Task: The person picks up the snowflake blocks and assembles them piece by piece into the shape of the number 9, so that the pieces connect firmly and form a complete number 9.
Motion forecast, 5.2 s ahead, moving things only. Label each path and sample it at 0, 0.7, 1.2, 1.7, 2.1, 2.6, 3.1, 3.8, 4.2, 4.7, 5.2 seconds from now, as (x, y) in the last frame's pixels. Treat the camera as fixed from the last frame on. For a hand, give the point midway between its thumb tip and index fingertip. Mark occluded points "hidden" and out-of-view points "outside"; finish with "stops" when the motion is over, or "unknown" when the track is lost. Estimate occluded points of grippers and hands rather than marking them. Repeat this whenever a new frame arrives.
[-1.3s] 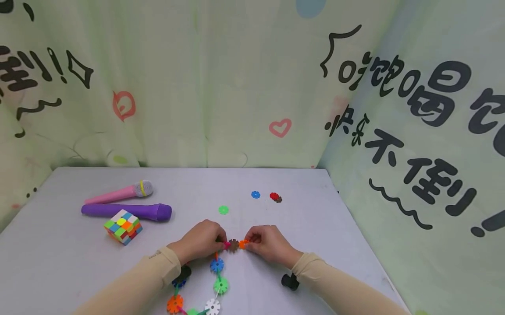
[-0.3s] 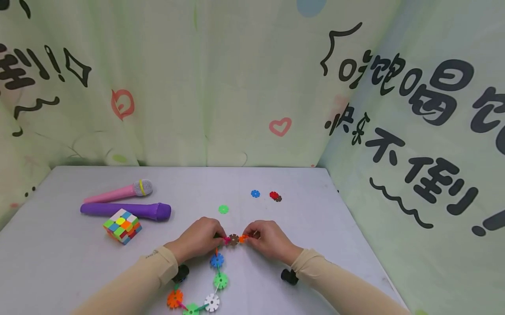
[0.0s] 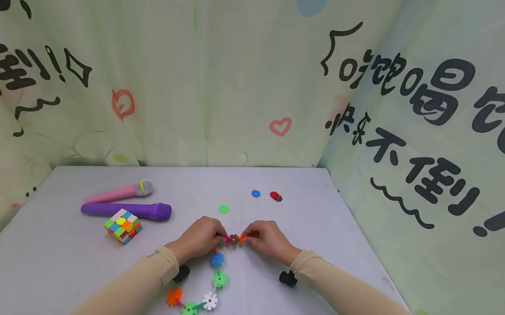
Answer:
multicolored snowflake block assembly: (217, 260) (213, 258) (213, 261) (213, 260) (212, 260) (210, 260) (210, 260) (210, 260) (211, 260) (209, 262) (206, 266)
orange snowflake block: (242, 238) (239, 236) (238, 240) (238, 237) (238, 238) (236, 238) (236, 239) (236, 239) (236, 239) (236, 240) (233, 244)
brown snowflake block: (279, 199) (279, 199) (279, 199) (279, 199) (279, 199) (279, 199) (279, 199) (280, 200) (261, 227) (244, 236) (241, 243)
right hand: (250, 237) (247, 236) (249, 238) (260, 235) (262, 235) (262, 234) (286, 201) (289, 204) (271, 225) (252, 238) (250, 241)

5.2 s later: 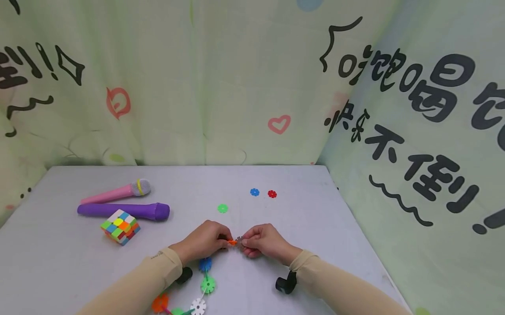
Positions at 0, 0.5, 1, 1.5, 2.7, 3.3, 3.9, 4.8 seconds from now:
red snowflake block: (272, 194) (272, 194) (272, 194) (272, 196) (243, 247) stops
right hand: (249, 240) (248, 240) (278, 202) (280, 197) (255, 247) stops

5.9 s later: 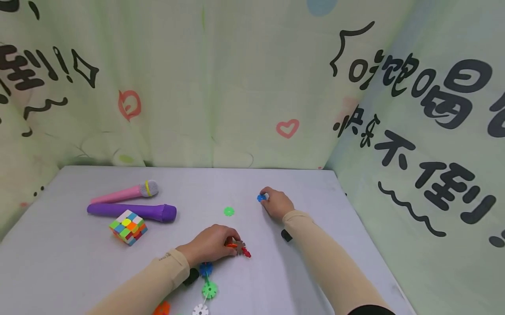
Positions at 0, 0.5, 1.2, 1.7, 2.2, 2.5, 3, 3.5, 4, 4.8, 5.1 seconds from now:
blue snowflake block: (261, 198) (263, 210) (254, 257) (254, 257) (253, 258) stops
right hand: (268, 197) (271, 207) (263, 252) (263, 251) (261, 252) (260, 252) (262, 251) (263, 251) (258, 229) (238, 212) (246, 215)

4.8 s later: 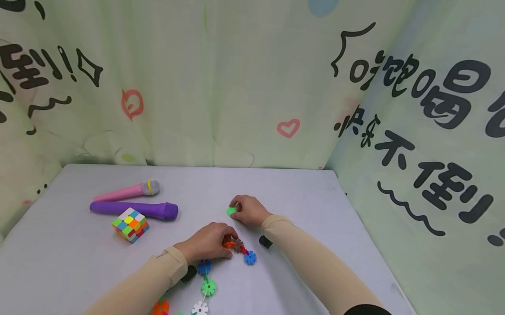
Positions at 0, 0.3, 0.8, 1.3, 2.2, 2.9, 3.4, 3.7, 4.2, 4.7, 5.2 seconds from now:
multicolored snowflake block assembly: (204, 267) (205, 267) (205, 267) (205, 266) (205, 267) (203, 268) (204, 269) (204, 269) (208, 269) (227, 265) (227, 265)
orange snowflake block: (230, 245) (230, 244) (230, 244) (231, 243) (230, 241) (231, 242) (229, 245) (229, 245) (234, 247) (256, 257) (257, 258)
brown snowflake block: (238, 246) (239, 245) (239, 246) (239, 245) (238, 243) (239, 243) (238, 245) (238, 245) (242, 247) (265, 261) (266, 262)
red snowflake block: (244, 251) (244, 250) (245, 251) (245, 249) (244, 248) (244, 248) (244, 249) (244, 250) (257, 259) (269, 268) (270, 269)
blue snowflake block: (250, 258) (250, 258) (251, 257) (251, 257) (251, 256) (251, 255) (251, 255) (251, 256) (254, 259) (273, 278) (274, 280)
green snowflake block: (231, 212) (237, 215) (260, 247) (260, 259) (258, 261) (258, 260) (260, 262) (258, 261) (263, 264) (280, 290) (280, 292)
left hand: (242, 246) (244, 245) (244, 246) (244, 244) (245, 244) (245, 245) (240, 241) (215, 241) (196, 253) (219, 238) (198, 259)
right hand: (239, 211) (247, 214) (269, 245) (270, 258) (269, 261) (267, 261) (268, 263) (265, 253) (250, 242) (259, 245) (258, 247)

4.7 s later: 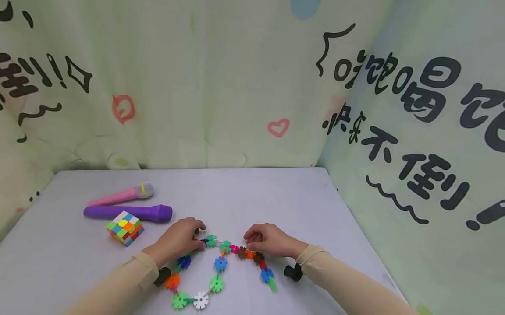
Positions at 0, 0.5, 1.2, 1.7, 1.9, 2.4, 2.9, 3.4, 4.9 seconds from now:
multicolored snowflake block assembly: (221, 263) (222, 264) (235, 247) (235, 245) (237, 241) (241, 238) stops
orange snowflake block: (250, 255) (251, 255) (264, 251) (264, 252) (264, 253) (263, 257) stops
brown snowflake block: (259, 258) (260, 259) (270, 258) (270, 259) (268, 262) (266, 266) (265, 272) stops
red snowflake block: (263, 265) (264, 266) (272, 266) (272, 267) (268, 270) (263, 274) (260, 279) stops
blue snowflake block: (267, 275) (268, 276) (272, 277) (271, 279) (265, 281) (258, 283) (255, 287) stops
green snowflake block: (273, 285) (273, 286) (274, 289) (273, 291) (265, 293) (254, 295) (249, 298) (245, 294) (245, 294)
left hand: (213, 238) (192, 259) (213, 231) (211, 243) (212, 237) (215, 227) (221, 226) stops
right hand: (253, 242) (251, 245) (262, 238) (261, 231) (263, 232) (266, 236) stops

